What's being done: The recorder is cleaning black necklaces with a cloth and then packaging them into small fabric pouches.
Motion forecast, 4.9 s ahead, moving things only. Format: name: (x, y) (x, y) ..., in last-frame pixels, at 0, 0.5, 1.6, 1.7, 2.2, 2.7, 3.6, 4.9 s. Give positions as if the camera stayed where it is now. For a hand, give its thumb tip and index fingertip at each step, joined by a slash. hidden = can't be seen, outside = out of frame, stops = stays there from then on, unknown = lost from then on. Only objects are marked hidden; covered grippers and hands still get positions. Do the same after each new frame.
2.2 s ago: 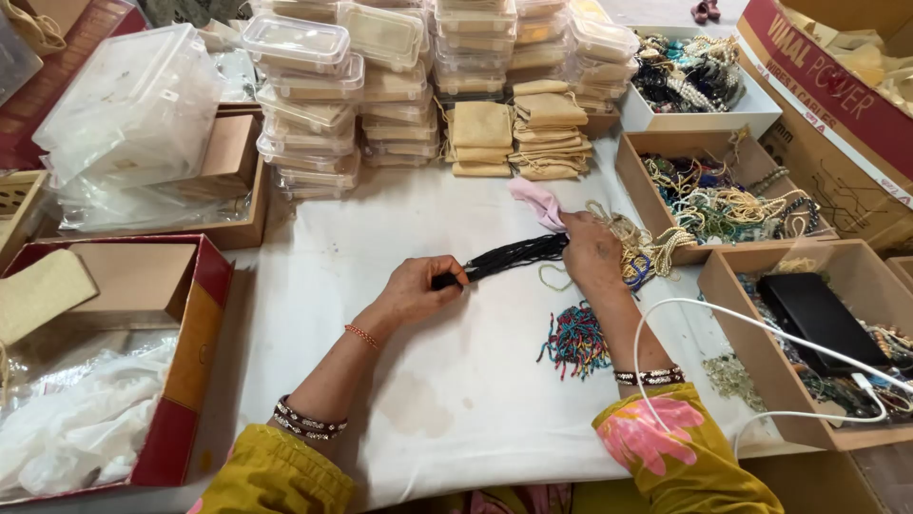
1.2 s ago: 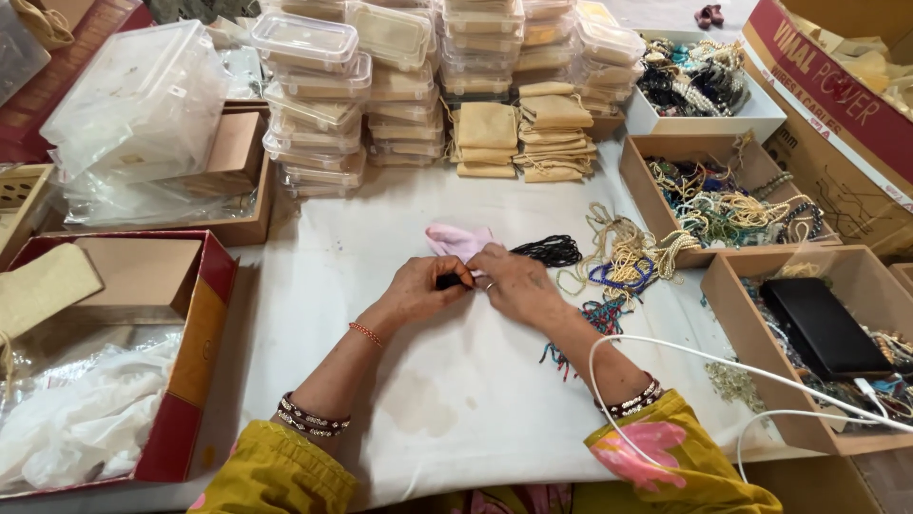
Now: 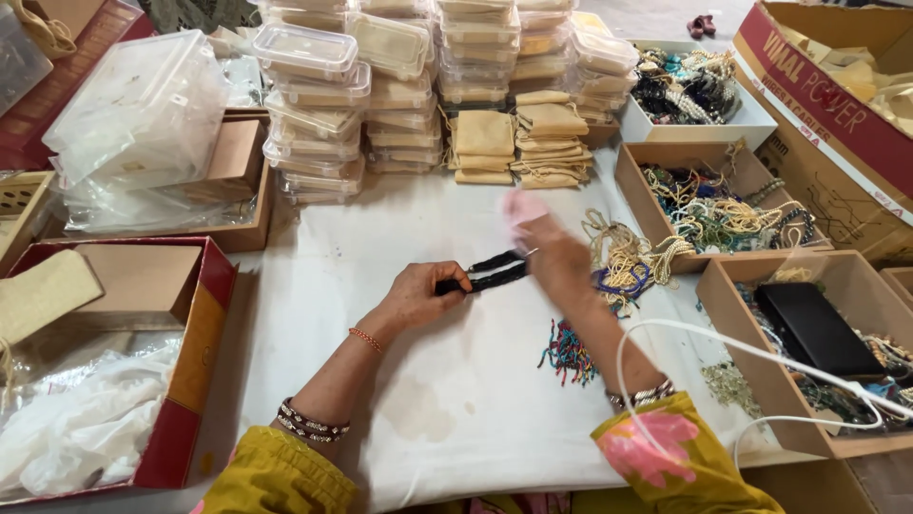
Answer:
black multi-strand bead necklace: (499, 268) (503, 267) (514, 267) (498, 271) (519, 259) (503, 266) (518, 257) (481, 259)
pink cloth: (522, 218) (548, 216) (479, 245) (509, 229) (477, 244) (533, 212) (477, 264) (561, 241)
left hand: (459, 298)/(465, 291) (458, 299)/(464, 292) (459, 299)/(465, 293) (458, 300)/(464, 294) (458, 296)/(465, 290) (460, 298)/(466, 292) (454, 275)/(456, 257) (450, 269)/(448, 266)
right hand: (525, 243)/(518, 234) (566, 244)/(555, 237) (499, 279)/(485, 272) (531, 265)/(514, 257) (481, 285)/(472, 278) (535, 233)/(531, 228) (455, 311)/(454, 264) (547, 232)/(558, 214)

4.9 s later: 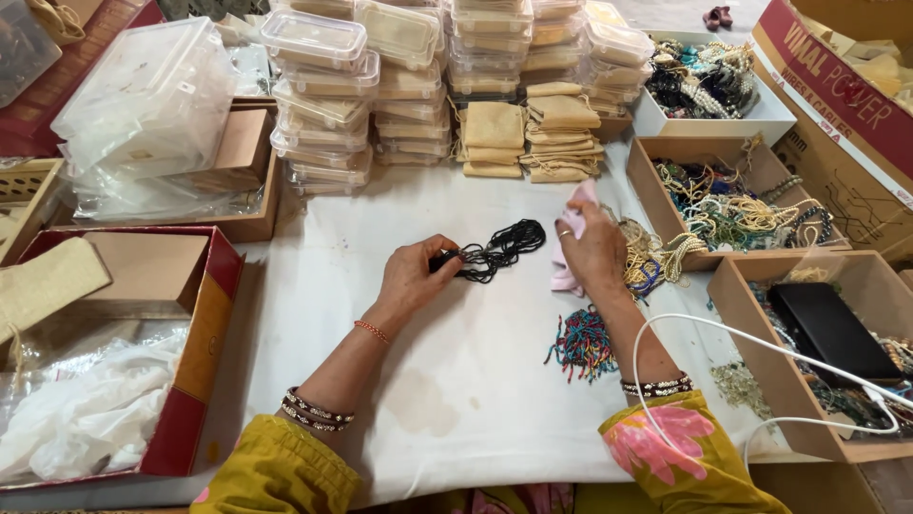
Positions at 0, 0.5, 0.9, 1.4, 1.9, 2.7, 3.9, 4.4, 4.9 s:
black multi-strand bead necklace: (491, 253) (495, 253) (505, 248) (493, 255) (473, 265) (503, 252) (474, 266) (466, 260) (475, 242)
pink cloth: (573, 236) (525, 211) (477, 224) (568, 186) (553, 227) stops
left hand: (459, 262)/(457, 259) (463, 276)/(458, 275) (462, 268)/(462, 267) (458, 248)/(457, 247) (470, 271)/(467, 260) (450, 258)/(442, 245) (459, 239)/(469, 232) (428, 218)/(442, 214) (416, 211)/(425, 203)
right hand: (559, 227)/(571, 209) (548, 244)/(526, 230) (491, 265)/(490, 259) (541, 230)/(555, 204) (496, 255)/(493, 250) (577, 200)/(568, 208) (463, 296)/(463, 280) (471, 288)/(472, 269) (515, 240)/(515, 213)

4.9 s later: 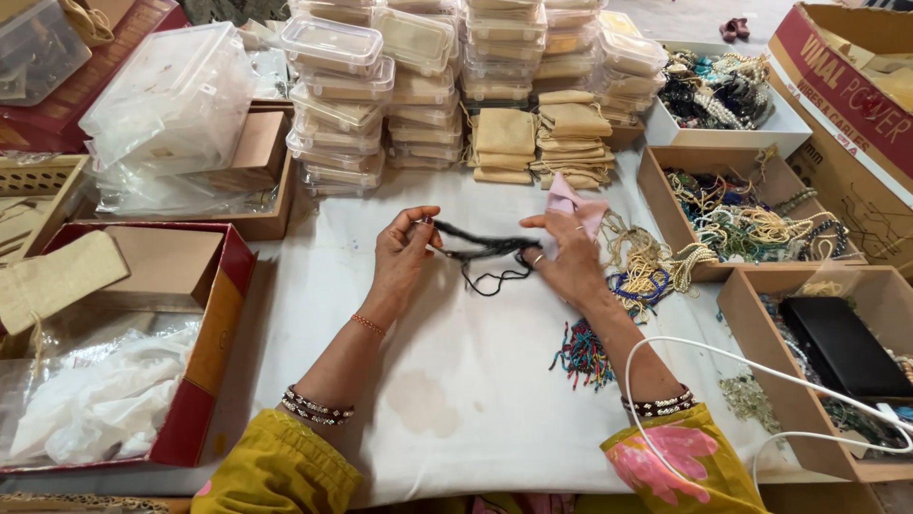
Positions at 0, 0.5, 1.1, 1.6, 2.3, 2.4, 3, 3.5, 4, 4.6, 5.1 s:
black multi-strand bead necklace: (488, 251) (507, 272) (481, 263) (487, 241) (480, 251) (485, 284) (501, 277) (517, 276) (508, 286) (529, 272) (521, 278)
pink cloth: (575, 214) (575, 214) (575, 214) (564, 246) (517, 215) (471, 224) (507, 210) (553, 211) (487, 246) (474, 245) (539, 216)
left hand: (430, 220)/(440, 212) (492, 284)/(506, 275) (423, 235)/(426, 230) (450, 269)/(455, 263) (462, 285)/(456, 279) (480, 301)/(473, 296) stops
right hand: (527, 250)/(528, 223) (468, 327)/(465, 300) (525, 278)/(515, 262) (553, 246)/(558, 213) (528, 241)/(524, 221) (500, 265)/(485, 243) (532, 246)/(523, 233) (574, 252)/(563, 237) (525, 269)/(520, 263) (496, 288)/(485, 271) (575, 246)/(560, 229)

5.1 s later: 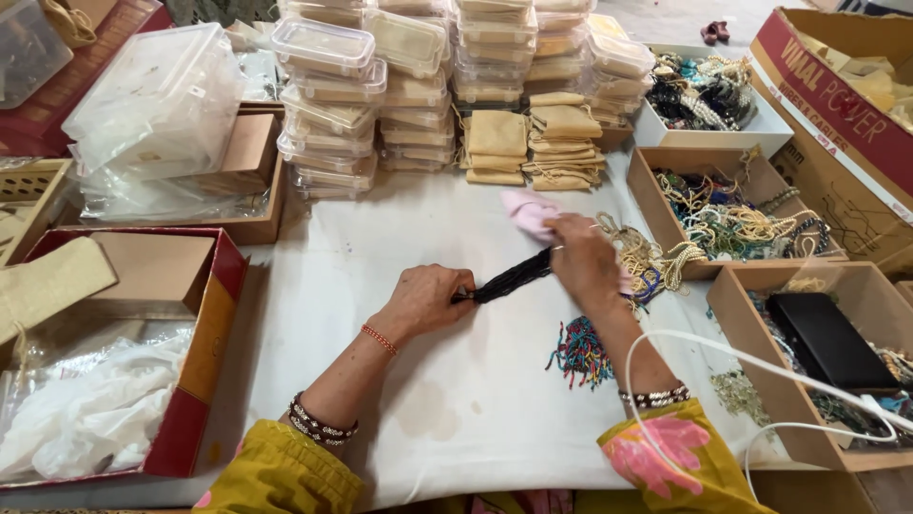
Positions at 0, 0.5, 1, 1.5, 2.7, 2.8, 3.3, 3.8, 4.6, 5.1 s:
black multi-strand bead necklace: (512, 277) (507, 281) (514, 277) (541, 269) (498, 288) (510, 281) (499, 289) (481, 295) (530, 260) (514, 271)
pink cloth: (532, 216) (513, 242) (570, 236) (487, 280) (512, 292) (549, 279) (504, 294) (519, 292) (515, 308) (559, 262)
right hand: (566, 244)/(551, 227) (539, 251)/(533, 247) (613, 210)/(612, 206) (474, 308)/(469, 252) (504, 282)/(501, 274) (548, 259)/(540, 254) (500, 287)/(490, 277) (508, 284)/(501, 271) (499, 295)/(487, 283) (564, 244)/(566, 234)

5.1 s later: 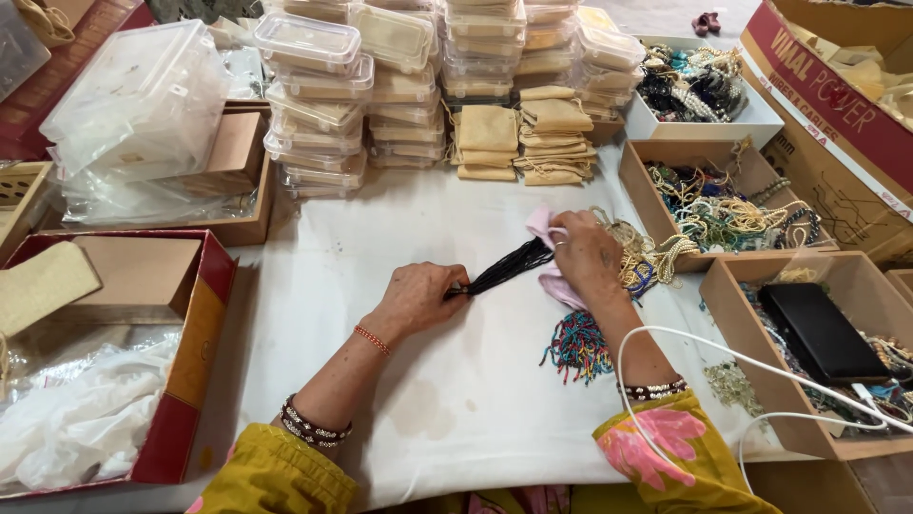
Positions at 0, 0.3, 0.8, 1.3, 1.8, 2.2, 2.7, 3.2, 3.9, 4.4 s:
black multi-strand bead necklace: (506, 267) (520, 259) (499, 271) (503, 270) (492, 279) (498, 275) (506, 270) (497, 271) (495, 280) (491, 281)
pink cloth: (551, 257) (498, 290) (530, 258) (546, 257) (498, 269) (516, 236) (550, 239) (507, 269) (507, 234) (517, 246)
right hand: (556, 239)/(557, 229) (483, 291)/(480, 278) (529, 249)/(523, 237) (543, 244)/(540, 238) (499, 269)/(488, 264) (523, 238)/(517, 227) (568, 232)/(552, 215) (525, 260)/(517, 255) (534, 235)/(529, 219) (539, 258)/(532, 250)

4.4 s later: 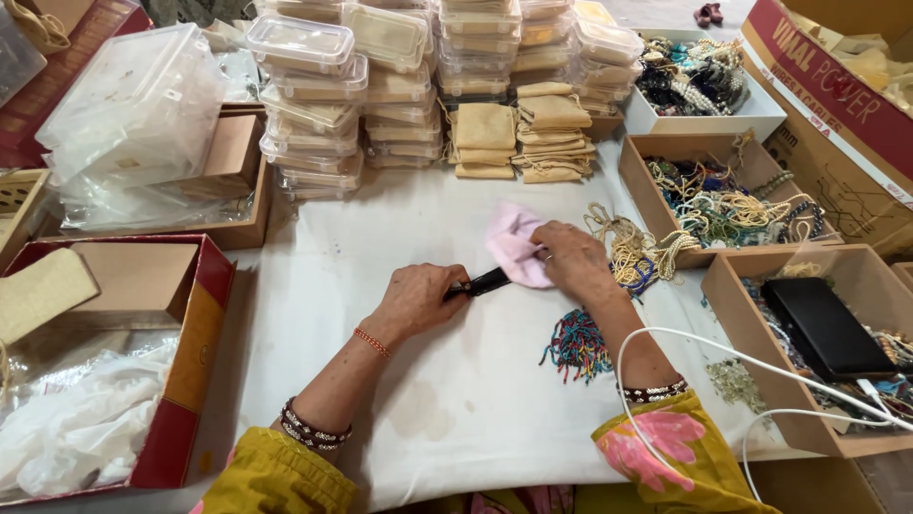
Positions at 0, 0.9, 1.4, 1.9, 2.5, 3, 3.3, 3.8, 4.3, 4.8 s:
black multi-strand bead necklace: (491, 280) (502, 275) (495, 280) (483, 287) (501, 278) (508, 273) (514, 273) (504, 273) stops
pink cloth: (516, 244) (537, 229) (469, 245) (470, 244) (513, 223) (553, 213) (472, 250) (549, 225) (484, 252) (540, 219)
right hand: (539, 256)/(532, 247) (557, 240)/(556, 231) (506, 270)/(496, 260) (492, 262)/(492, 243) (519, 233)/(512, 211) (561, 246)/(550, 238) (495, 283)/(477, 250) (560, 247)/(547, 235) (504, 282)/(491, 265) (542, 241)/(534, 220)

